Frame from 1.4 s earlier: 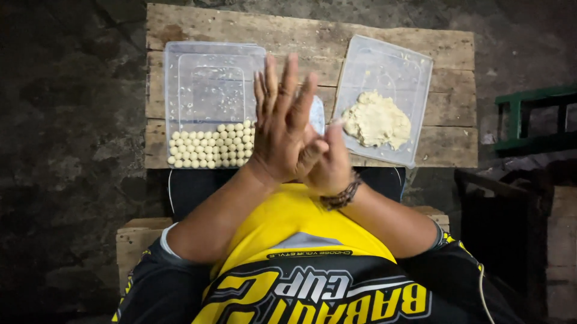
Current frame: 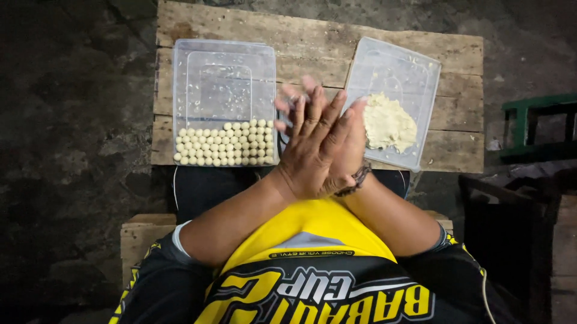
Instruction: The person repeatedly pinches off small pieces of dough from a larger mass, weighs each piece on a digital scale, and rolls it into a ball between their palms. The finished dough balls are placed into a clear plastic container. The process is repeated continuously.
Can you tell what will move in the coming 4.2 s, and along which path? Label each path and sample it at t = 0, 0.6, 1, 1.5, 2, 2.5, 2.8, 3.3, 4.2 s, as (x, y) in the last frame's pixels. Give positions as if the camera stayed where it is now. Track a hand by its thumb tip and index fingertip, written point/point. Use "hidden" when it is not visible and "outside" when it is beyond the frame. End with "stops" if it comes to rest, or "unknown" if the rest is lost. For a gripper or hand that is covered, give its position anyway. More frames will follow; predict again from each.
small pale dough ball: hidden hidden hidden hidden (318, 129) (243, 103) (217, 119) (218, 122) (220, 126)
left hand: (346, 174)/(344, 106) (349, 163)/(342, 96) (327, 141)/(316, 76) (305, 129)/(289, 70) (325, 135)/(323, 120) (247, 106)/(246, 101) (220, 121)/(218, 117) (223, 128)/(219, 124) (274, 158)/(273, 152)
right hand: (368, 102)/(303, 79) (356, 100)/(303, 80) (346, 149)/(327, 101) (303, 125)/(273, 113) (335, 109)/(311, 97) (343, 108)/(320, 105) (367, 122)/(353, 121) (401, 131)/(398, 131) (368, 144)/(374, 144)

